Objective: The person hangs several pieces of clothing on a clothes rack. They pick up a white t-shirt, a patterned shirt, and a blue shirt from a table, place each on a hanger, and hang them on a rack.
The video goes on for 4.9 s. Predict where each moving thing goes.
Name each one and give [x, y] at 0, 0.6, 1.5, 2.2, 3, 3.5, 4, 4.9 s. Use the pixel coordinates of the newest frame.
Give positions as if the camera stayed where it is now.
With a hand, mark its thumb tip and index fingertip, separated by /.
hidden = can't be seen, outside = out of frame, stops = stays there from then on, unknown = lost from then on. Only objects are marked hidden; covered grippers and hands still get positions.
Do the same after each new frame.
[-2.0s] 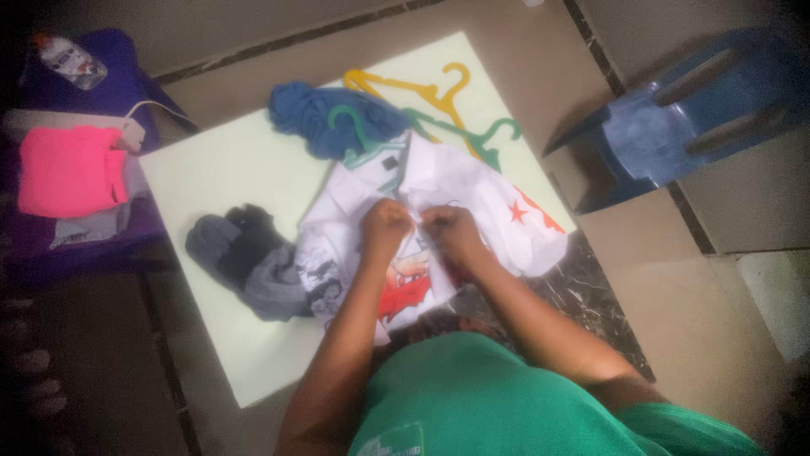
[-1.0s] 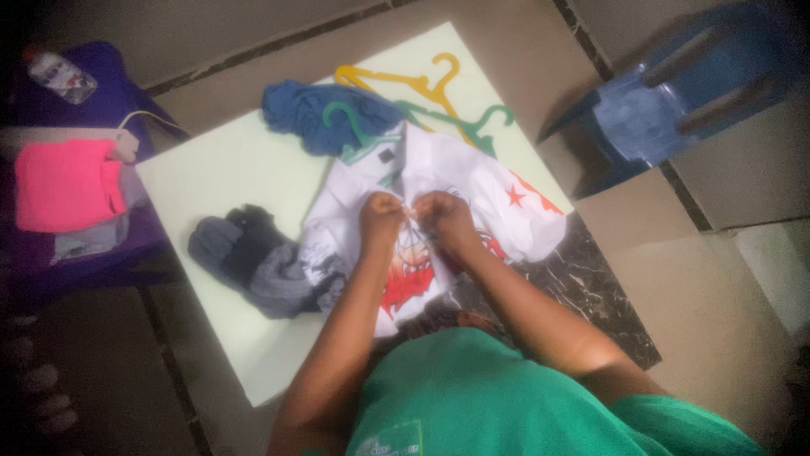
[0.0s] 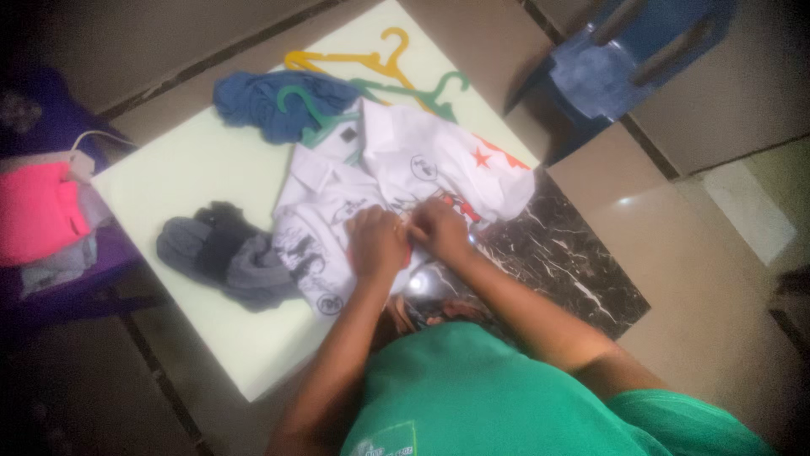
white shirt with red print: [399, 203] [406, 206] [419, 212] [398, 203] [341, 175] [344, 186] [363, 177] [379, 192]
green plastic hanger: [321, 123] [321, 123] [321, 123] [321, 123] [284, 59] [267, 72] stops
left hand: [401, 226]/[397, 228] [406, 227]/[405, 234] [414, 231]/[413, 234] [349, 185]/[334, 174] [243, 117]/[231, 111] [247, 128]/[233, 121] [375, 238]/[373, 222] [384, 226]/[379, 223]
right hand: [411, 230]/[416, 220] [421, 228]/[421, 229] [422, 236]/[426, 232] [427, 167]/[426, 167] [353, 40]/[348, 31] [365, 119]/[367, 101] [432, 204]/[434, 200] [402, 222]/[404, 215]

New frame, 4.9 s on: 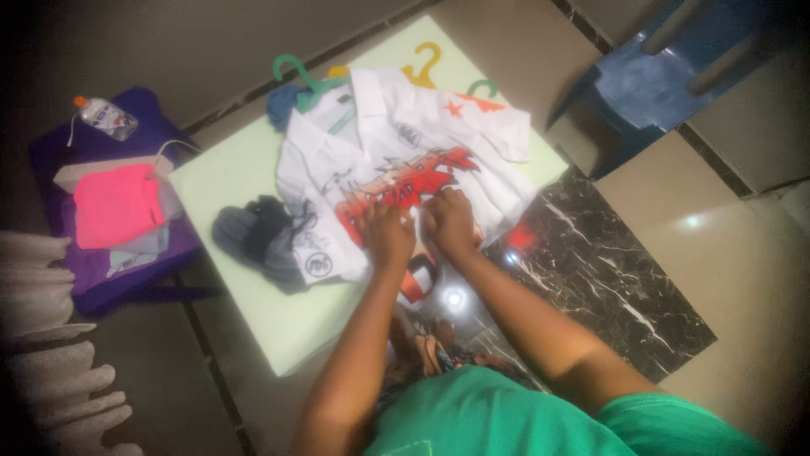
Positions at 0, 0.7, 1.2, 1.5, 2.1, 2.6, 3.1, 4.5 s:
white shirt with red print: [402, 184] [396, 178] [398, 175] [401, 174] [399, 180] [392, 168] [393, 180] [384, 188]
left hand: [407, 217]/[403, 215] [419, 211]/[419, 212] [419, 210]/[422, 207] [422, 202]/[425, 208] [419, 210]/[419, 209] [402, 242]/[397, 237] [352, 270]/[341, 270] [370, 232]/[367, 233]
right hand: [425, 214]/[427, 207] [436, 209]/[431, 209] [430, 212]/[429, 207] [429, 207]/[431, 206] [433, 212]/[433, 207] [453, 221]/[469, 211] [512, 159]/[512, 154] [402, 236]/[402, 230]

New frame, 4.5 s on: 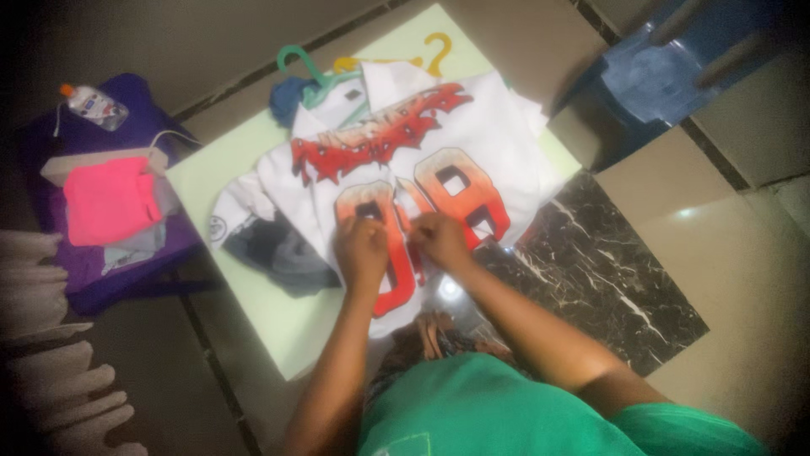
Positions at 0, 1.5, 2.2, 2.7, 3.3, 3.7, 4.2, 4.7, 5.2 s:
left hand: [381, 229]/[378, 230] [410, 200]/[408, 198] [411, 193]/[411, 198] [407, 195]/[409, 196] [408, 193]/[406, 196] [408, 196]/[409, 201] [406, 193]/[407, 196] [406, 241]/[402, 236] [417, 243]/[410, 235]
right hand: [412, 233]/[412, 227] [425, 203]/[420, 200] [418, 201]/[419, 197] [414, 194]/[416, 195] [413, 196]/[415, 194] [411, 204]/[414, 188] [414, 202]/[417, 197] [423, 242]/[431, 225] [429, 236]/[433, 236]

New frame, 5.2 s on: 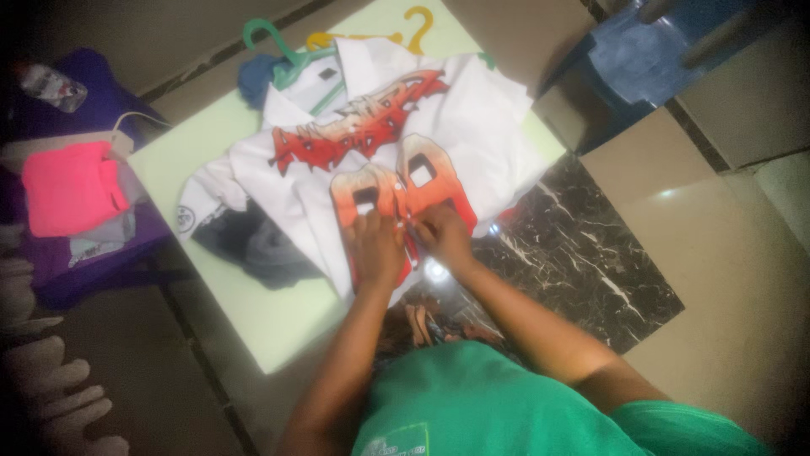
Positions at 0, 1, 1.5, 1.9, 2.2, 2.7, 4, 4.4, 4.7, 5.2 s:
left hand: [401, 232]/[394, 224] [407, 231]/[404, 231] [409, 226]/[409, 232] [406, 222]/[401, 225] [411, 250]/[401, 248] [414, 262]/[407, 254] [417, 255]/[418, 255] [421, 247]/[420, 253] [425, 237]/[423, 237] [422, 206]/[409, 200]
right hand: [414, 225]/[418, 225] [421, 225]/[417, 228] [414, 226]/[414, 227] [419, 221]/[416, 218] [423, 244]/[428, 237] [423, 259]/[429, 256] [427, 256]/[428, 254] [424, 255]/[429, 255] [435, 244]/[436, 242] [438, 144]/[442, 141]

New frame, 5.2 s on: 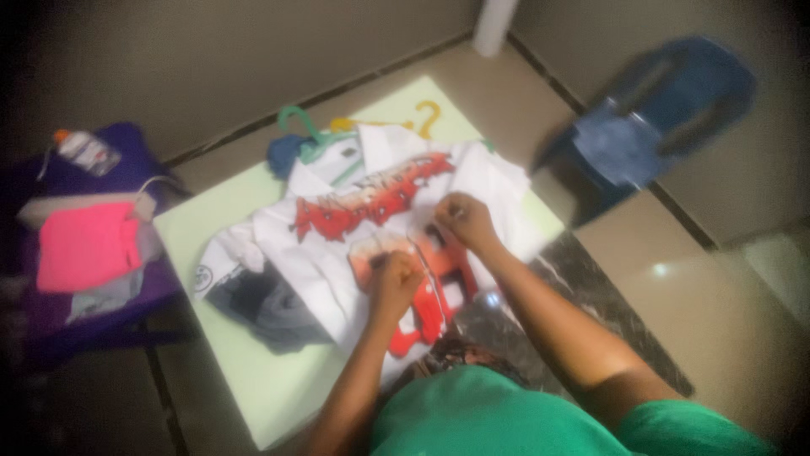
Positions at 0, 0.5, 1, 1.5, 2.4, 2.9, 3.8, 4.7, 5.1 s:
white shirt with red print: [386, 234] [391, 244] [389, 248] [454, 348] outside outside outside outside outside
green plastic hanger: [318, 141] [326, 150] [330, 148] [380, 342] outside outside outside outside outside
left hand: [424, 273]/[411, 267] [366, 256]/[364, 255] [377, 384]/[375, 385] outside outside outside outside outside outside
right hand: [439, 215]/[442, 213] [366, 151]/[369, 133] [375, 147]/[386, 128] [436, 294]/[440, 275] outside outside outside outside outside

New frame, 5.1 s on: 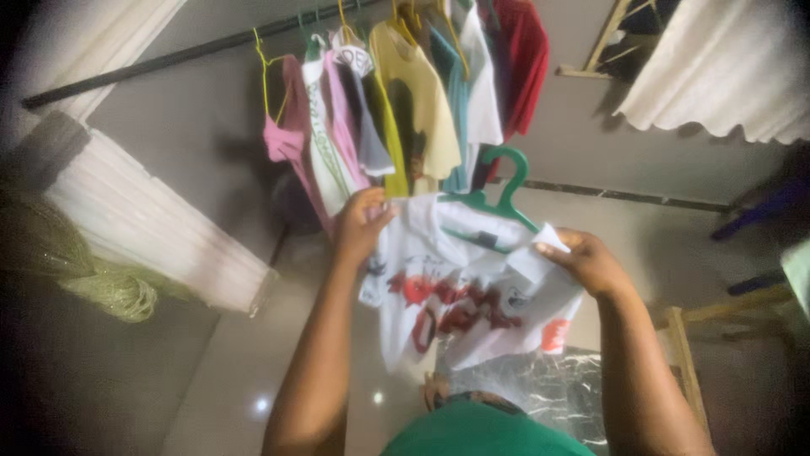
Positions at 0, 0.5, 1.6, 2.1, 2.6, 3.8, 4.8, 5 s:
white shirt with red print: [468, 291] [464, 222] [308, 156] [302, 127] [335, 137] hidden hidden hidden
green plastic hanger: [499, 209] [464, 167] [312, 62] [305, 47] [311, 54] hidden hidden hidden
left hand: [396, 210]/[381, 189] [309, 165]/[299, 162] [252, 144]/[248, 140] [265, 141]/[263, 139] [317, 139]/[318, 133] outside outside outside
right hand: [540, 248]/[534, 245] [502, 214]/[502, 211] [329, 104]/[344, 104] [320, 94]/[314, 34] [427, 154]/[423, 152] outside outside outside

